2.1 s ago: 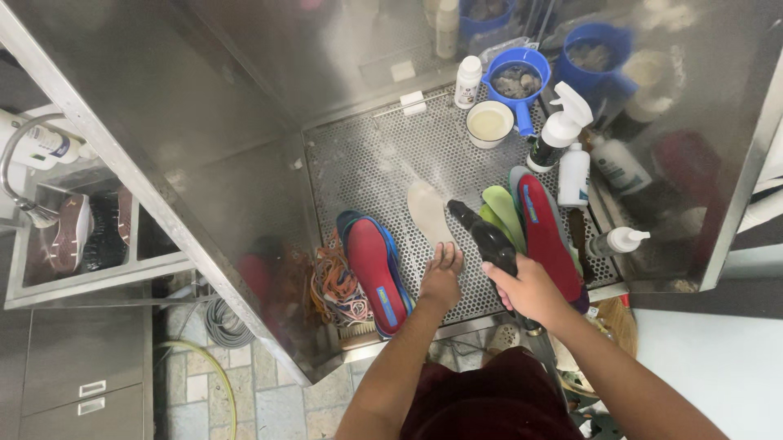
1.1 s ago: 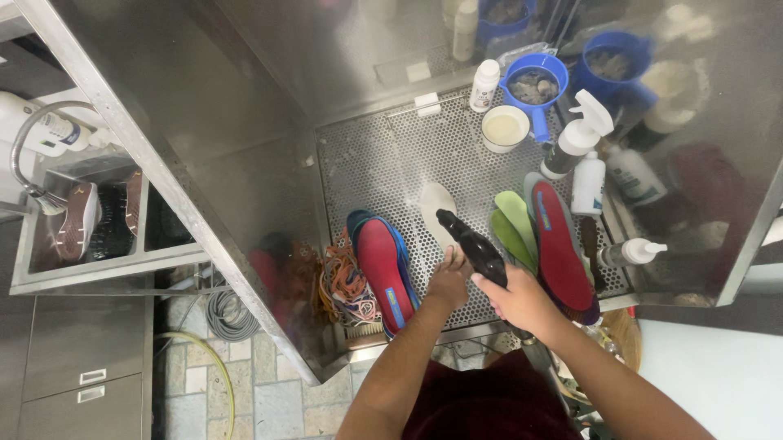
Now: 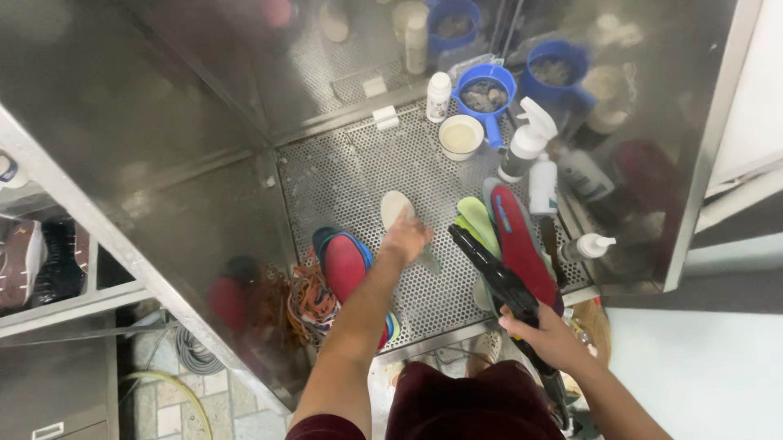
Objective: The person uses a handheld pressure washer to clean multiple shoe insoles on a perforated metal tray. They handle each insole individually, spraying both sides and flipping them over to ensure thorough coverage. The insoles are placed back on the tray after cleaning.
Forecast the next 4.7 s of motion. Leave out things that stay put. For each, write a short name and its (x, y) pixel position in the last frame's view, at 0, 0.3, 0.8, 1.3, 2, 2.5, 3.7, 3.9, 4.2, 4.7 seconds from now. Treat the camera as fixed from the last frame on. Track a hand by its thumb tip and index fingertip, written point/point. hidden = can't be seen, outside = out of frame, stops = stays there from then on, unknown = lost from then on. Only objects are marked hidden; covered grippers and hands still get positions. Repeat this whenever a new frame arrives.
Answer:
black pressure washer gun: (504, 284) (503, 288) (479, 282) (458, 265) (459, 262) (511, 289) (483, 288) (482, 294) (500, 287) (494, 288)
beige insole: (403, 221) (395, 185) (408, 234) (410, 235) (409, 236) (407, 232) (529, 246) stops
red insole with blue label: (346, 268) (346, 268) (346, 268) (346, 268) (346, 268) (346, 268) (337, 281) (341, 280) (363, 247) (411, 239)
left hand: (420, 245)/(423, 237) (387, 181)/(374, 182) (428, 286)/(426, 256) (430, 286)/(429, 258) (431, 289)/(430, 259) (425, 253)/(420, 246) (372, 302)/(346, 294) (371, 297)/(343, 289) (394, 261)/(367, 254) (445, 299)/(441, 276)
right hand: (503, 320)/(503, 314) (502, 324)/(501, 315) (475, 306)/(489, 318) (452, 289)/(465, 297) (454, 287)/(466, 299) (510, 324)/(511, 319) (491, 337)/(483, 314) (492, 338)/(482, 315) (502, 321)/(500, 316) (491, 310)/(504, 326)

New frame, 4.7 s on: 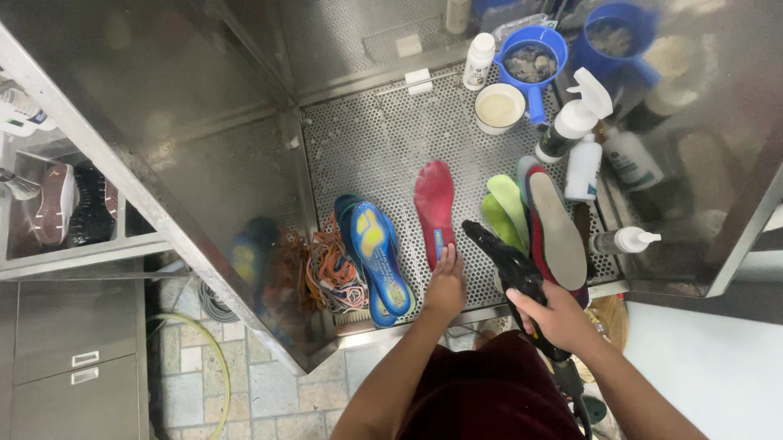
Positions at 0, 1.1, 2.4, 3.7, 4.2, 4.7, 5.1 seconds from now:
black pressure washer gun: (517, 271) (496, 241) (493, 240) (536, 271) (501, 266) (482, 248) (480, 244)
red insole with blue label: (436, 214) (440, 211) (438, 209) (439, 186) (432, 214) (431, 210) (430, 208)
left hand: (463, 277)/(460, 254) (457, 284)/(474, 256) (455, 283)/(473, 254) (421, 161)/(406, 161) (464, 271)/(460, 246) (460, 275)/(464, 247) (459, 276)/(463, 246)
right hand: (512, 294)/(523, 310) (489, 260)/(499, 275) (486, 260)/(496, 273) (528, 308)/(529, 299) (493, 285)/(504, 300) (475, 268)/(486, 280) (473, 266)/(483, 277)

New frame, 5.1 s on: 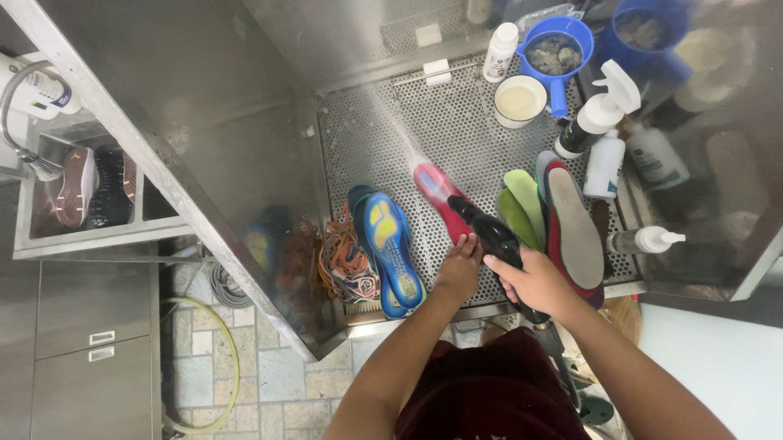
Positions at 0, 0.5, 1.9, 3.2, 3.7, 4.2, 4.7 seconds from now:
black pressure washer gun: (497, 238) (498, 240) (544, 280) (569, 260) (625, 271) (561, 266) (537, 264)
red insole with blue label: (445, 202) (445, 202) (442, 216) (458, 213) (548, 206) (550, 220) (550, 220)
left hand: (471, 271)/(477, 242) (472, 272)/(477, 243) (429, 218)/(427, 211) (452, 223)/(448, 214) (548, 244)/(542, 214) (419, 258)/(392, 246) (395, 248)/(371, 238)
right hand: (489, 260)/(499, 272) (492, 265)/(502, 277) (544, 318)/(543, 308) (560, 297)/(557, 289) (606, 311)/(602, 301) (554, 297)/(553, 291) (530, 295)/(533, 291)

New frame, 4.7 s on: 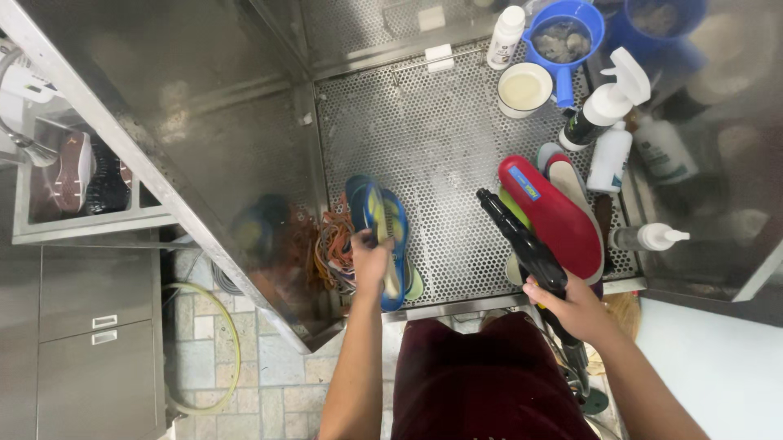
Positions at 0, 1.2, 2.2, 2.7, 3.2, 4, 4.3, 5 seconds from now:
black pressure washer gun: (536, 258) (503, 239) (487, 236) (488, 228) (489, 231) (543, 248) (558, 263) (505, 251)
blue and yellow insole: (382, 242) (446, 199) (440, 195) (443, 196) (442, 194) (447, 194) (466, 144) (446, 187)
left hand: (392, 240)/(368, 228) (466, 261)/(464, 239) (463, 262)/(463, 239) (465, 260)/(465, 237) (465, 259)/(465, 236) (454, 213)/(470, 201) (446, 146)/(441, 140) (465, 254)/(467, 227)
right hand: (528, 289)/(531, 285) (494, 256)/(508, 276) (478, 256)/(500, 280) (481, 251)/(498, 271) (480, 253)/(497, 274) (531, 279)/(534, 279) (546, 298)/(547, 292) (495, 273)/(510, 290)

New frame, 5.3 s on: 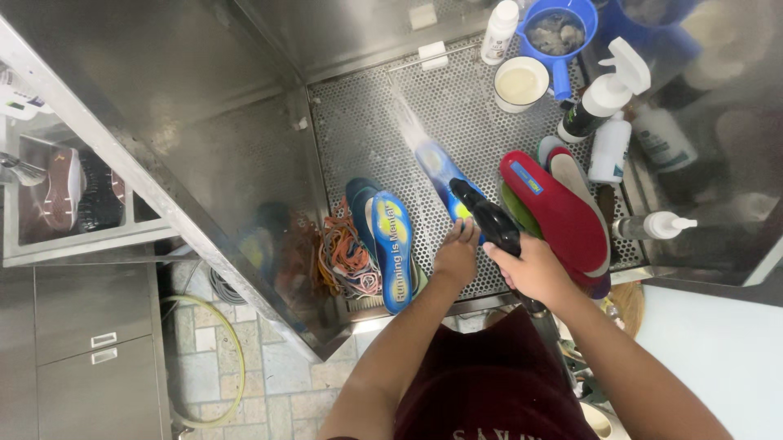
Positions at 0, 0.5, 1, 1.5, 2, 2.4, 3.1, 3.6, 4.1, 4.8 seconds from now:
black pressure washer gun: (495, 222) (498, 223) (494, 208) (499, 232) (511, 234) (515, 244) (601, 272) (661, 279) (676, 278) (628, 264)
blue and yellow insole: (445, 185) (443, 184) (444, 184) (448, 183) (449, 186) (447, 189) (440, 189) (496, 174) (535, 200) (574, 203)
left hand: (471, 252)/(475, 224) (468, 255)/(476, 225) (465, 256)/(475, 226) (466, 256)/(474, 228) (467, 252)/(473, 226) (478, 267)/(476, 238) (465, 188)/(470, 184) (490, 152)/(491, 149) (536, 187)/(526, 177) (440, 230)/(432, 220)
right hand: (487, 248)/(502, 264) (487, 244)/(502, 263) (484, 231)/(499, 253) (492, 255)/(500, 267) (500, 255)/(520, 275) (509, 268)/(530, 290) (590, 306)/(588, 299) (640, 319)/(633, 310) (664, 320)/(657, 316) (635, 317)/(621, 301)

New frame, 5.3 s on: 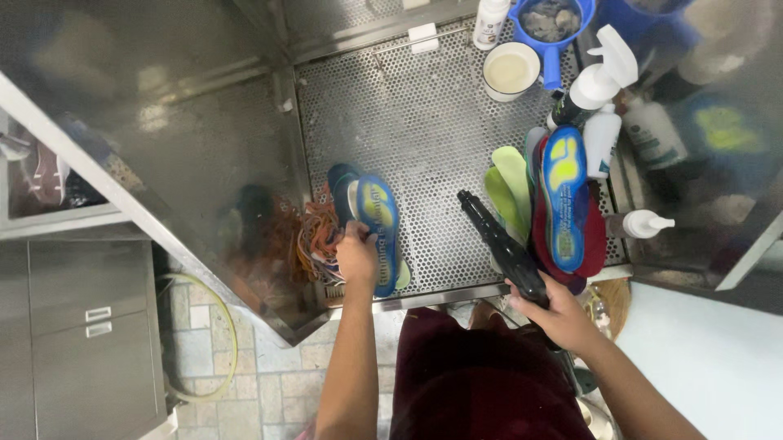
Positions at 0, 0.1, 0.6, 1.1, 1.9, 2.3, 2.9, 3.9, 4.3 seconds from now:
black pressure washer gun: (511, 257) (507, 255) (490, 245) (479, 214) (465, 213) (460, 205) (471, 204) (481, 235) (509, 249)
blue and yellow insole with white lettering: (380, 235) (388, 218) (434, 183) (432, 192) stops
left hand: (373, 233)/(364, 227) (383, 217)/(373, 212) (446, 230)/(447, 210) (436, 239)/(445, 223) (439, 242)/(445, 223) (439, 241)/(445, 223) (441, 242)/(445, 224) (444, 248)/(448, 232) (444, 209)/(456, 197)
right hand: (513, 299)/(510, 279) (506, 301)/(507, 286) (481, 278)/(495, 289) (470, 235)/(480, 253) (459, 237)/(471, 255) (454, 227)/(466, 250) (462, 226)/(474, 248) (473, 259)/(491, 277) (498, 281)/(503, 276)

